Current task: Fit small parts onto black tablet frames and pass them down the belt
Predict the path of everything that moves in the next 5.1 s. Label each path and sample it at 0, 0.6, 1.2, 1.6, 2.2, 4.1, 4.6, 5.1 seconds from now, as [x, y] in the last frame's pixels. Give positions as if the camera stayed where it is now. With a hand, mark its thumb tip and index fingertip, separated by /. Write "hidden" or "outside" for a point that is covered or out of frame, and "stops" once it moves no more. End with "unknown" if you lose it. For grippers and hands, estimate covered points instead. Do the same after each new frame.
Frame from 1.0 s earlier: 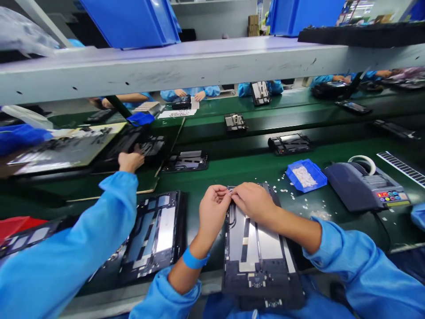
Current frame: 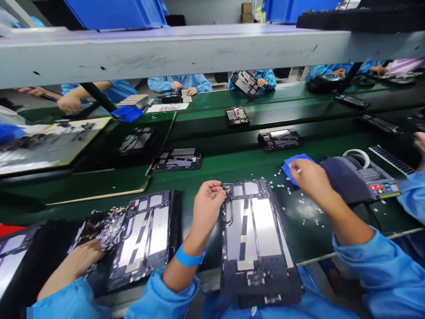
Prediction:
black tablet frame with silver panels: [253, 235] [253, 235] [253, 235] [255, 240] [259, 244] hidden [260, 240] [260, 240]
small piece of pale tape: hidden hidden hidden hidden hidden [387, 200] [379, 195] [333, 193]
left hand: [225, 191]/[219, 185] [228, 198]/[224, 191] [216, 187]/[217, 179] [221, 191]/[226, 185] [223, 192]/[225, 193] unknown
right hand: [293, 172]/[290, 174] [235, 193]/[233, 198] [274, 176]/[272, 180] [234, 187]/[238, 193] [232, 191]/[234, 195] [408, 200]/[392, 216] [401, 196]/[389, 217] [338, 196]/[333, 203]

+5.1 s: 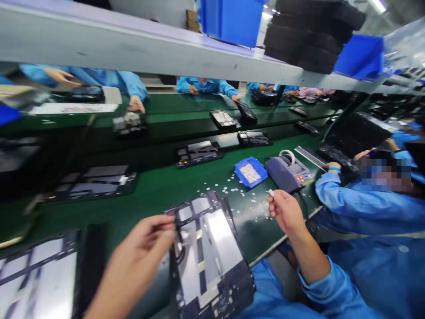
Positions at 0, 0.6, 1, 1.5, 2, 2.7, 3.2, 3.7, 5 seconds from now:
small piece of pale tape: [271, 192] [157, 229] [173, 218] [175, 215] stops
right hand: [274, 195]/[272, 201] [198, 208]/[188, 209] [191, 213]/[183, 212] [191, 213]/[185, 213] stops

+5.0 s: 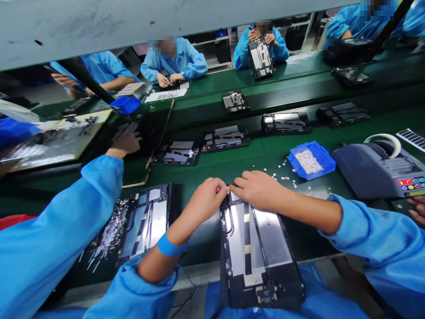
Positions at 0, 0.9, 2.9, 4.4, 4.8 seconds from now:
black tablet frame with silver panels: [256, 246] [256, 246] hidden [127, 228] [127, 228]
black tablet frame with silver panels: [225, 138] [225, 138] [216, 142] [176, 139] [171, 158]
black tablet frame with silver panels: [175, 152] [175, 152] [175, 152] [176, 155] [181, 170]
right hand: [240, 193]/[236, 191] [241, 192]/[236, 190] [239, 135]/[241, 138] [196, 141]/[197, 140] [225, 137]/[228, 140]

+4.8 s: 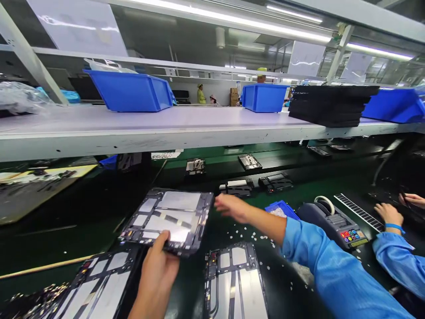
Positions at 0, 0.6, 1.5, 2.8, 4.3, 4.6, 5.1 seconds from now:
black tablet frame with silver panels: [169, 219] [228, 294] hidden hidden hidden hidden hidden
black tablet frame with silver panels: [236, 188] [225, 187] outside outside stops
left hand: [170, 231]/[167, 221] [200, 299]/[202, 280] [200, 289]/[206, 263] [209, 265]/[211, 253] [210, 260]/[204, 262] [210, 261]/[205, 264] [212, 264]/[209, 269]
right hand: [215, 199]/[217, 202] [233, 178]/[233, 180] outside [217, 247]/[211, 253] [294, 218]/[297, 221] [227, 255]/[227, 260] [220, 257]/[219, 264]

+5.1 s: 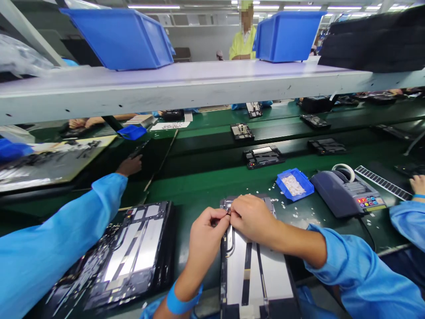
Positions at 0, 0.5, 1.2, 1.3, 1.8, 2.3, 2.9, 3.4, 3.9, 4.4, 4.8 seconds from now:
small piece of pale tape: hidden hidden hidden hidden hidden hidden hidden hidden [372, 212] [331, 204] [242, 213]
left hand: [227, 216]/[225, 219] [227, 217]/[225, 217] [219, 214]/[225, 209] [219, 214]/[226, 208] [220, 214]/[229, 207] [219, 213]/[224, 209] [216, 214]/[229, 208] [211, 220]/[229, 210] unknown
right hand: [234, 211]/[233, 217] [298, 184]/[299, 190] [234, 202]/[240, 213] [234, 203]/[240, 211] [232, 203]/[241, 209] [238, 211]/[231, 208] [241, 214]/[230, 211] [276, 197]/[265, 193] [383, 212]/[381, 224] [336, 208]/[332, 211] [248, 215]/[238, 217]

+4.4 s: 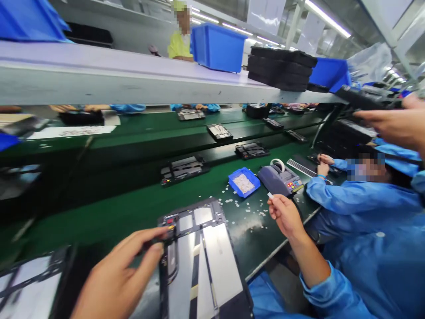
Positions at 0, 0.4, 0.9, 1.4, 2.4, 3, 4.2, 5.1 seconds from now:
black tablet frame with silver panels: [203, 266] [203, 266] [203, 266] [203, 266] [203, 266] [203, 266] [203, 266] [135, 307]
small piece of pale tape: [270, 196] [180, 231] [175, 226] [176, 223] [177, 221] [178, 221] hidden hidden
left hand: [159, 248]/[165, 235] [176, 223]/[176, 228] [165, 240]/[168, 245] [166, 237]/[169, 242] [173, 219]/[174, 226] [173, 220]/[174, 226] [162, 238]/[174, 226] outside/[45, 291]
right hand: [273, 199]/[272, 201] [188, 231]/[175, 237] [192, 222]/[180, 224] [192, 223]/[185, 222] [194, 220]/[187, 222] [193, 222]/[187, 223] [194, 221]/[185, 221] [219, 260]/[202, 229]

